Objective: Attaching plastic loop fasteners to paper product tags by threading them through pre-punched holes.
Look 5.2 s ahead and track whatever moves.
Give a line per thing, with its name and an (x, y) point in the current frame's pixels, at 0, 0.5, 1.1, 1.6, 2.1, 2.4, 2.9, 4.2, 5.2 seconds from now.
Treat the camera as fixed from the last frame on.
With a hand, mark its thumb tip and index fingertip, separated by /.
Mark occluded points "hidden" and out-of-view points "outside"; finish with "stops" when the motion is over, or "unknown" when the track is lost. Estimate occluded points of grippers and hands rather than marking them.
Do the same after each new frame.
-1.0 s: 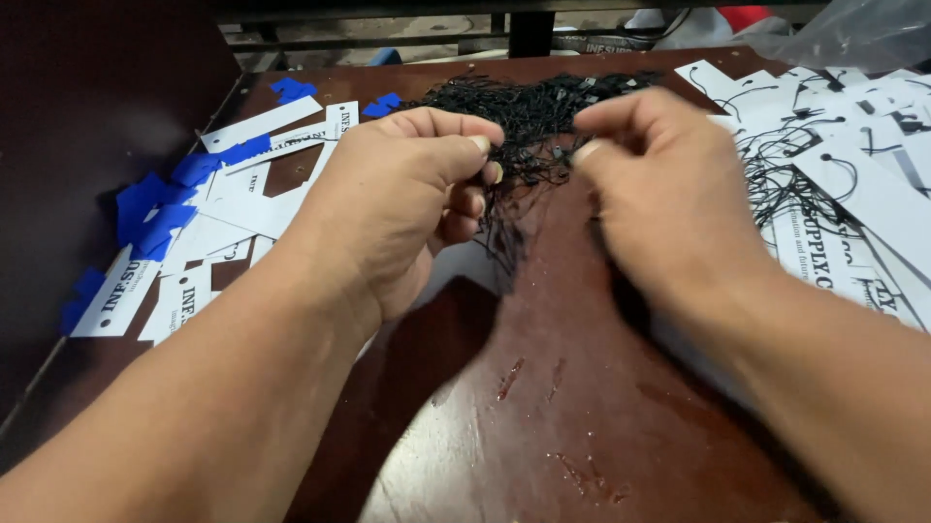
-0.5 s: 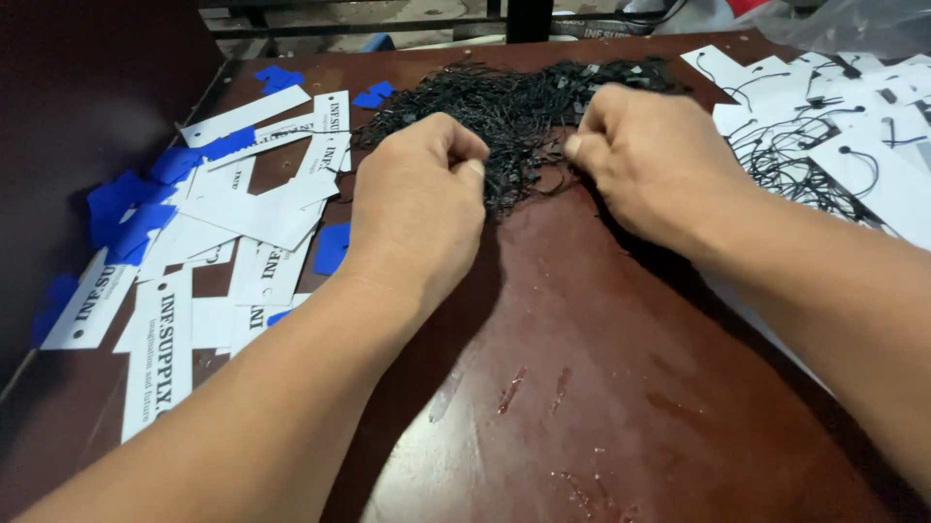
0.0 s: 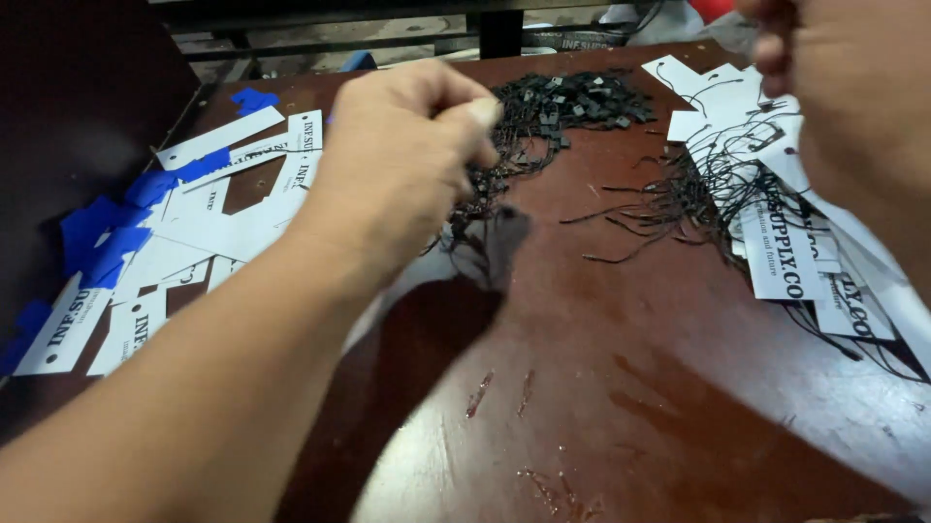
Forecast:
white printed paper tag: (137, 328) (137, 328) (137, 328) (125, 395) (162, 387) (185, 279) (528, 292) (576, 285) (831, 91)
black string loop fastener: hidden (628, 194) (494, 231) (500, 226) (502, 229) (500, 226) (538, 209) (512, 192) (770, 29)
left hand: (491, 114)/(495, 132) (429, 182)/(461, 171) (443, 205)/(466, 177) (181, 324)/(153, 322) (220, 318)/(175, 282) (220, 213)/(189, 237) (513, 236)/(543, 218) (387, 167)/(407, 180) (413, 177)/(435, 177)
right hand: (764, 6)/(754, 5) (654, 169)/(640, 186) (517, 217)/(521, 242) (527, 221)/(536, 249) (529, 232)/(539, 256) (526, 225)/(535, 254) (544, 211)/(545, 237) (558, 211)/(548, 210) (810, 52)/(803, 32)

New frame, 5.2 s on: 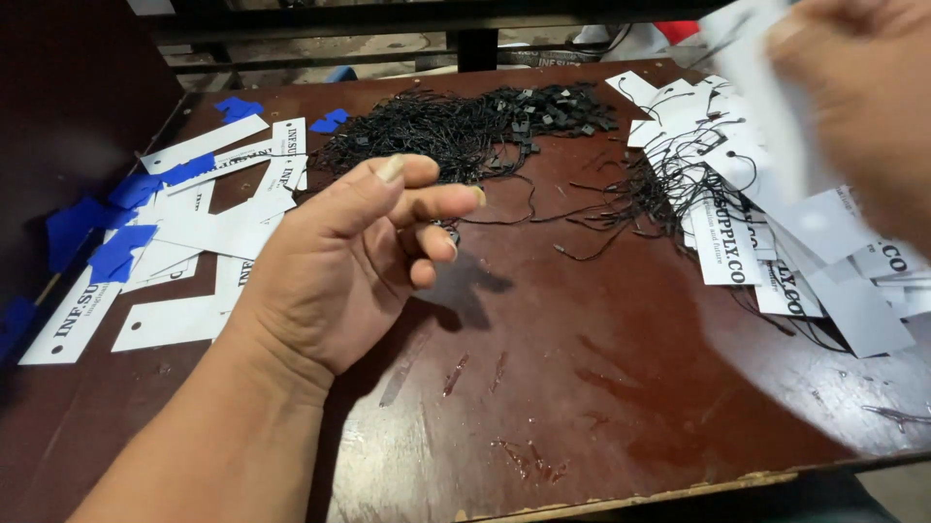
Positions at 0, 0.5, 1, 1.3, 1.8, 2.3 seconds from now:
white printed paper tag: (767, 99) (745, 164) stops
black string loop fastener: (719, 46) (725, 145) stops
black string loop fastener: hidden hidden (459, 217) (505, 162) (651, 170) (447, 223)
left hand: (402, 170)/(423, 172) (360, 181)/(353, 165) (395, 184)/(401, 170) (444, 209)/(451, 211) (416, 192)/(419, 204) (446, 174)/(443, 185)
right hand: (755, 67)/(748, 50) (563, 175)/(545, 174) (457, 194)/(475, 205) (545, 79)/(548, 122) (665, 114)/(655, 139) (431, 235)/(444, 248)

